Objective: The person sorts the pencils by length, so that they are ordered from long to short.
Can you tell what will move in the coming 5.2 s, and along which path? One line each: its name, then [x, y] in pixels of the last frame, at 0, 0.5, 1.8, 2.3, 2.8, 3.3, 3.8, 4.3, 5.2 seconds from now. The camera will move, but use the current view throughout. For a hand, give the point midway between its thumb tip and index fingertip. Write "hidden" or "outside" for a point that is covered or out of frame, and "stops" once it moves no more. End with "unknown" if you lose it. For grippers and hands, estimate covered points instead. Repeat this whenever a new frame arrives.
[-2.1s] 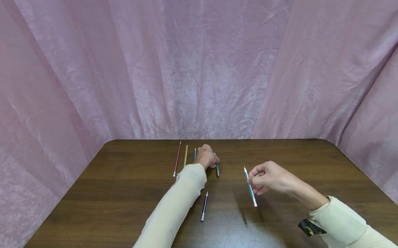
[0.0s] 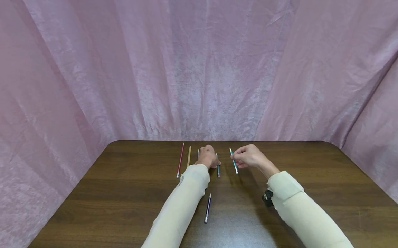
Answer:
left hand: [216, 161] [216, 162] [216, 161] [216, 161] [215, 159] [206, 158] [193, 167] [168, 185] [160, 189]
right hand: [231, 158] [227, 158] [225, 163] [225, 163] [225, 162] [226, 162] [220, 177] [215, 203] [205, 206]

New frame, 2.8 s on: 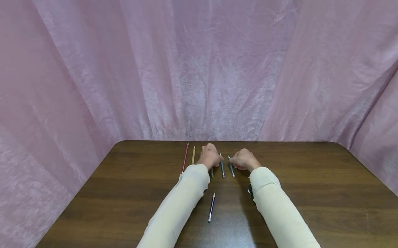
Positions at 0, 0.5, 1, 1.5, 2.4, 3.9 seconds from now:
dark purple pencil: [212, 207] [212, 207] [212, 207] [212, 207] [210, 206] [240, 166]
left hand: [219, 159] [209, 158] [196, 167] [172, 184] [164, 188] [180, 186]
right hand: [228, 162] [230, 162] [224, 176] [219, 202] [208, 205] [238, 166]

